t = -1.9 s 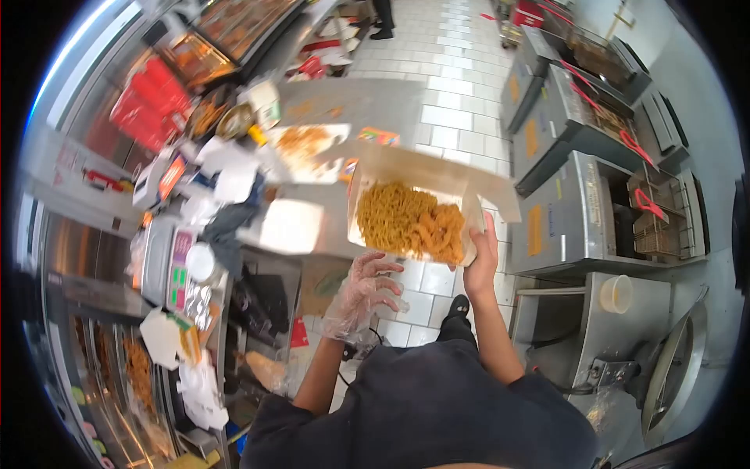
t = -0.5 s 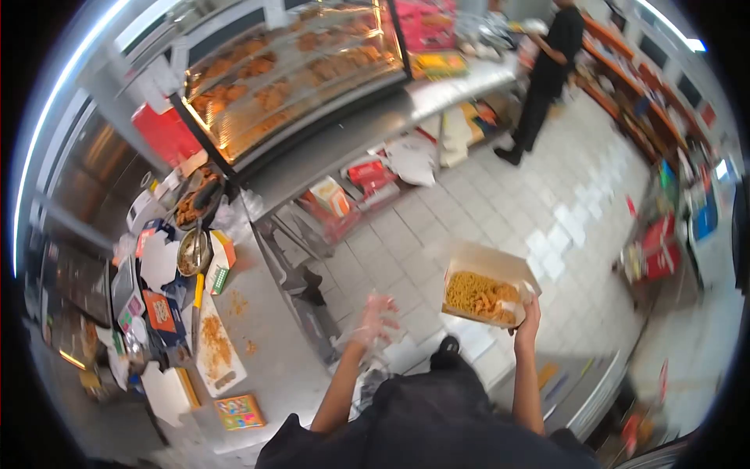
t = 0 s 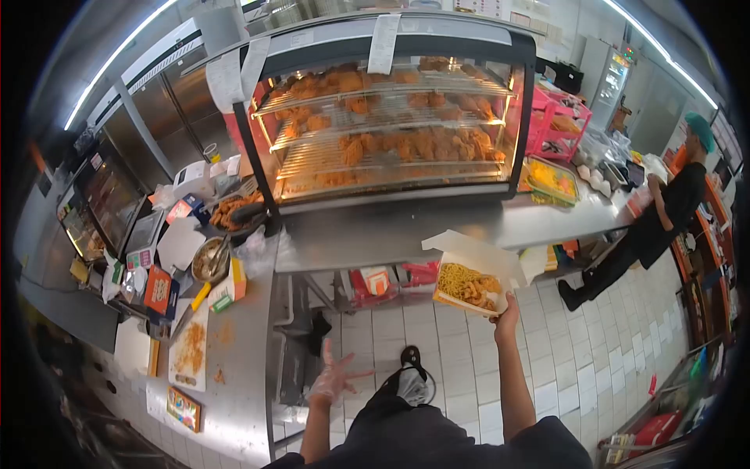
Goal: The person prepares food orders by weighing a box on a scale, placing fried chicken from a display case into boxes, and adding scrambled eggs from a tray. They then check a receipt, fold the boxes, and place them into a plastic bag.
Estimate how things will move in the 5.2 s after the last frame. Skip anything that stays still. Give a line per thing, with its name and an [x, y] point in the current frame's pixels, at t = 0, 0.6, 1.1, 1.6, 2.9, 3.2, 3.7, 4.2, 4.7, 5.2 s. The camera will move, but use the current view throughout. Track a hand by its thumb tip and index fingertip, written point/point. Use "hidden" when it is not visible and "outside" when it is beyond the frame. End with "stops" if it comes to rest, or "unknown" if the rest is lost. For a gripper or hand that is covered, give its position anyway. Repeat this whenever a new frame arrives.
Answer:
takeout box with noodles and light fried chicken: [472, 281] [481, 236] [473, 225] [470, 200] hidden [457, 228] [457, 228] hidden hidden hidden
left hand: [347, 358]/[342, 340] [385, 268]/[373, 265] [383, 290]/[375, 295] [382, 310]/[375, 316] outside [213, 465]/[213, 463] outside [175, 468]/[177, 468] [123, 426]/[125, 427] [99, 344]/[101, 344]
right hand: [511, 290]/[501, 291] [499, 222]/[504, 222] [494, 206]/[496, 210] [472, 210]/[480, 213] [270, 451]/[255, 450] [229, 448]/[219, 439] [174, 435]/[179, 426] [124, 412]/[127, 406] [106, 331]/[110, 323] [117, 262]/[123, 263]

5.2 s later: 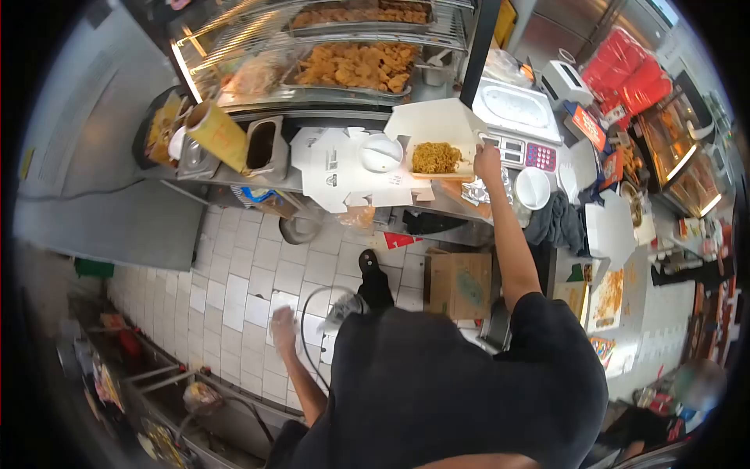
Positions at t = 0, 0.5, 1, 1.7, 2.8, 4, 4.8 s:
takeout box with noodles: [442, 152] [537, 134] [532, 112] [527, 105] stops
left hand: [288, 309]/[287, 305] [296, 154]/[296, 154] [463, 119]/[463, 118] [452, 113]/[454, 107] [403, 69]/[398, 60] [407, 10]/[396, 16] [414, 7]/[406, 9]
right hand: [474, 140]/[482, 144] [570, 136]/[570, 151] [556, 110]/[559, 122] [556, 175]/[554, 162] [553, 177]/[552, 166] [551, 178]/[551, 162] [547, 174]/[555, 158]

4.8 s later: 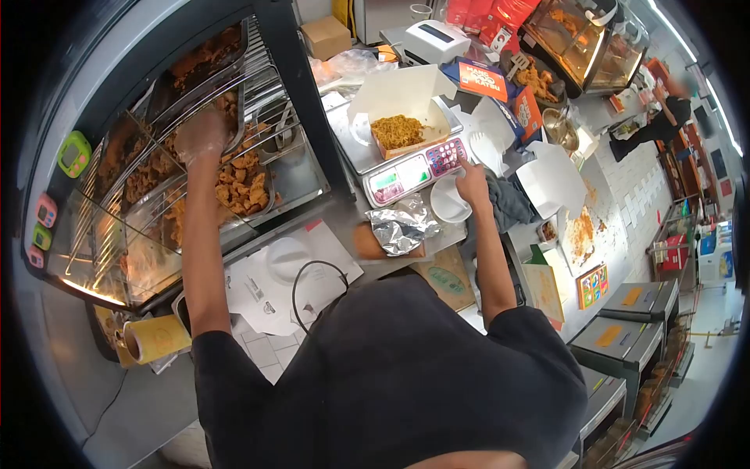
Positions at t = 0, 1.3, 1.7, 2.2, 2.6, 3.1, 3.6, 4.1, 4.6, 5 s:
handful of fried chicken pieces: [207, 127] [249, 174] [425, 109] [423, 123] stops
small handful of fried chicken pieces: hidden hidden hidden hidden hidden hidden [207, 128] [213, 128] [432, 93] hidden
left hand: [213, 110]/[209, 114] [272, 146]/[282, 146] [432, 103]/[434, 83] [248, 150]/[249, 148] [229, 115]/[222, 117] [225, 119]/[217, 120] [218, 128]/[211, 131] [227, 109]/[215, 108] [436, 98]/[433, 88] [267, 89]/[267, 85]
right hand: [462, 176]/[461, 151] [467, 206]/[468, 183] [467, 207]/[466, 187] [475, 217]/[474, 200] [440, 186]/[436, 169] [447, 200]/[446, 182] [456, 196]/[454, 181] [454, 191]/[451, 176] [463, 184]/[461, 168] [472, 179]/[469, 164]

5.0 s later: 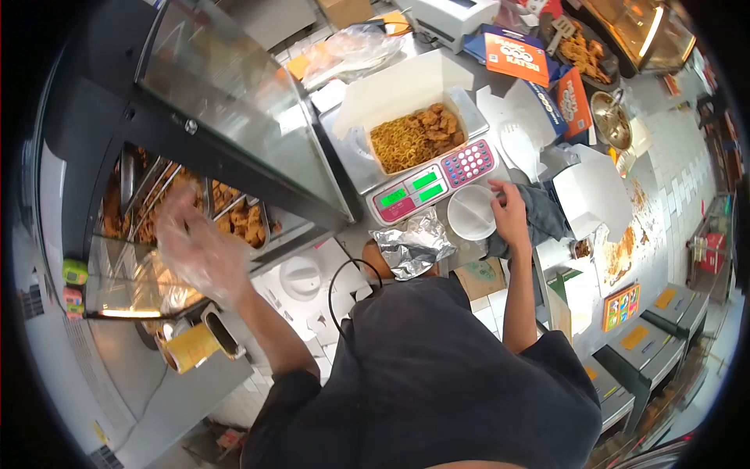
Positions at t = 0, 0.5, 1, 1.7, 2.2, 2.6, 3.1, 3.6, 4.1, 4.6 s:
takeout box with noodles: [415, 132] [415, 132] [412, 133] [501, 318] [584, 420] [624, 414] [667, 361] [702, 290] [703, 200] [660, 98]
handful of fried chicken pieces: [438, 125] [438, 125] [438, 125] [518, 315] [578, 427] [619, 420] [663, 365] [700, 296] [704, 198] [661, 100]
left hand: [191, 201]/[191, 191] [196, 185]/[195, 174] [183, 190]/[181, 181] [387, 341]/[384, 337] [520, 419]/[518, 412] [601, 422]/[605, 417] [644, 364]/[641, 357] [691, 282]/[687, 276] [701, 212]/[696, 211] [680, 123]/[674, 122]
right hand: [495, 197]/[493, 179] [478, 166]/[474, 148] [462, 119]/[464, 115] [549, 343]/[537, 328] [579, 450]/[581, 438] [621, 437]/[618, 429] [670, 378]/[667, 372] [710, 304]/[705, 300] [715, 200]/[711, 198] [673, 103]/[669, 100]

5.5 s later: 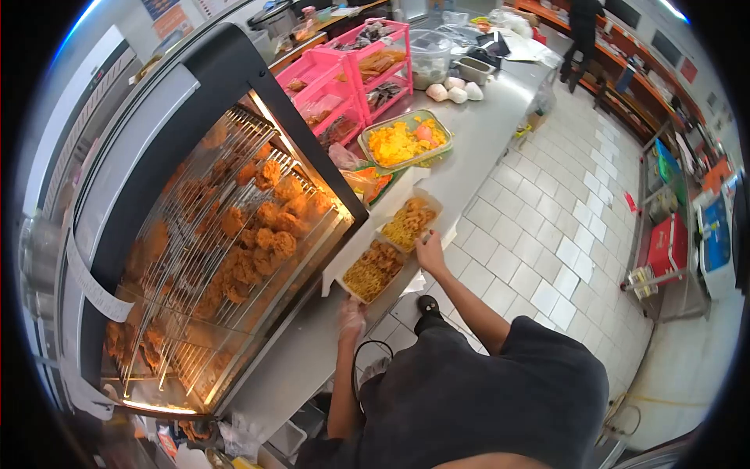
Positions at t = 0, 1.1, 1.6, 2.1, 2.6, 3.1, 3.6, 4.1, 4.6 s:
takeout box with noodles and light fried chicken: [409, 220] [432, 184] stops
takeout box with noodles: [371, 269] [400, 229] stops
handful of fried chicken pieces: [383, 257] [409, 219] stops
long paper receipt: [97, 289] [97, 289] [102, 273] [247, 144] [438, 197] stops
left hand: [353, 295]/[355, 290] [268, 413]/[266, 375] [266, 416]/[252, 383] [311, 269]/[288, 234] [454, 245]/[445, 227] [432, 240]/[429, 232] [421, 248]/[428, 248] [372, 257]/[402, 257] [371, 253]/[411, 250]
right hand: [415, 235]/[432, 225] [122, 323]/[112, 294] [114, 289]/[106, 261] [288, 173]/[302, 149] [450, 201]/[456, 197] [433, 206]/[441, 203] [438, 218]/[442, 215] [417, 256]/[417, 253] [421, 251]/[423, 247]

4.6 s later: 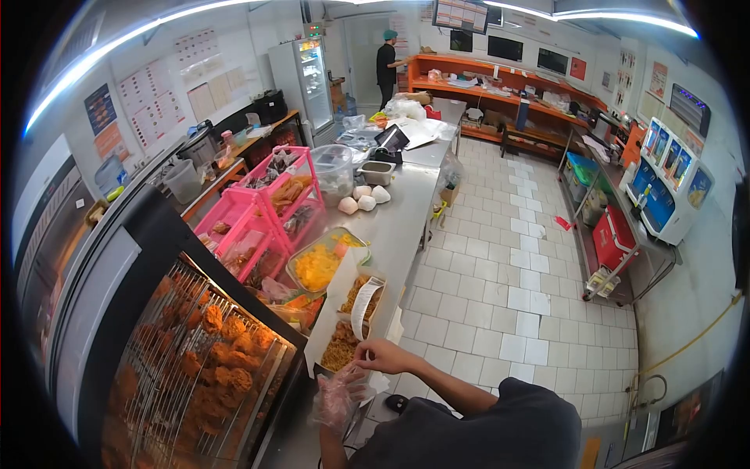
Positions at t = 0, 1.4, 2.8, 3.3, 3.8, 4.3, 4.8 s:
left hand: [314, 375]/[351, 363] [335, 383]/[352, 369] [308, 382]/[331, 362] [335, 360]/[370, 342] [444, 300]/[457, 304] [449, 234]/[450, 233] [447, 174]/[437, 166]
right hand: [359, 362]/[360, 358] [389, 323]/[395, 322] [350, 418]/[347, 415] [364, 427]/[357, 423] [463, 308]/[467, 302] [482, 227]/[483, 228] [516, 250]/[516, 248]

